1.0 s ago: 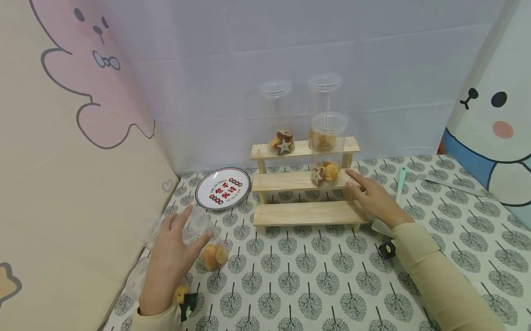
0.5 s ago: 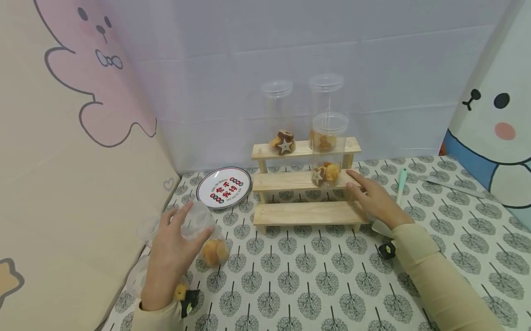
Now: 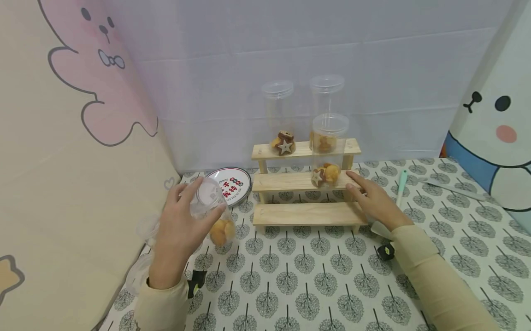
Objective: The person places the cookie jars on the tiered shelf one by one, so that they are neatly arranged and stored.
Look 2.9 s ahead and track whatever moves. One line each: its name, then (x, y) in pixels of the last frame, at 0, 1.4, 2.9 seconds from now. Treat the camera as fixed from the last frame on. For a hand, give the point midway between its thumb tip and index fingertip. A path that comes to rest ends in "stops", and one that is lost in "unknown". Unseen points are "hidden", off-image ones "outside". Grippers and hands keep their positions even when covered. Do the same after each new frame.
tall clear cookie jar: (214, 215) (264, 165) hidden
left hand: (212, 191) (268, 142) unknown

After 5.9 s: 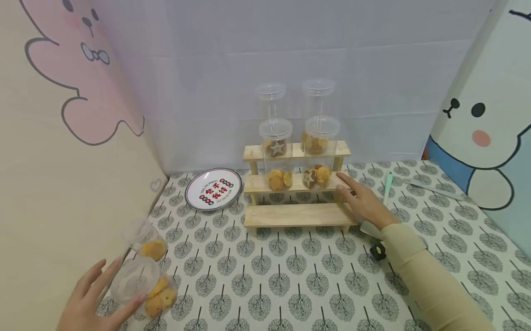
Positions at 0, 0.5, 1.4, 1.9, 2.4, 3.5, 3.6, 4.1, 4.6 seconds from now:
short wide clear cookie jar: (147, 288) (147, 288) (148, 287) (152, 285) (174, 260) (281, 200) (290, 199) (320, 200) (322, 202)
left hand: (131, 276) (143, 280) (147, 282) (149, 277) (172, 254) (288, 200) (297, 197) (328, 197) (330, 198)

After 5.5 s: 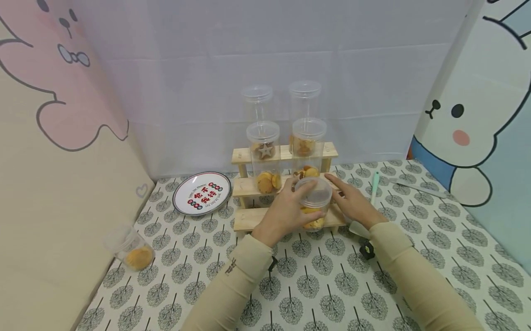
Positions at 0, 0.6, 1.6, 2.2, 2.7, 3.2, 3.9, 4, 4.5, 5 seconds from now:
small clear cookie jar: (132, 249) (132, 249) (132, 249) (132, 249) (132, 249) (131, 247) (135, 245) (136, 244) (157, 227) (206, 209)
left hand: (320, 197) (310, 200) (163, 212) (122, 227) (123, 237) (124, 238) (130, 236) (131, 234) (155, 219) (206, 204)

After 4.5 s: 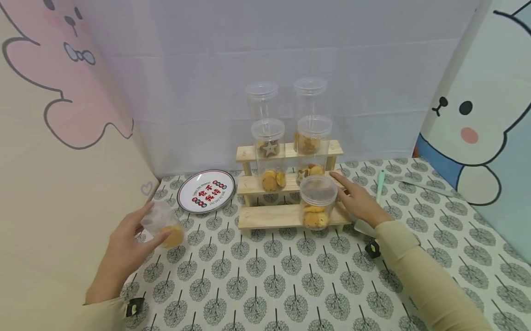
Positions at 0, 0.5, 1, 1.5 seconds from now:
small clear cookie jar: (164, 225) (213, 208) (248, 203) hidden
left hand: (160, 217) (211, 203) (248, 195) unknown

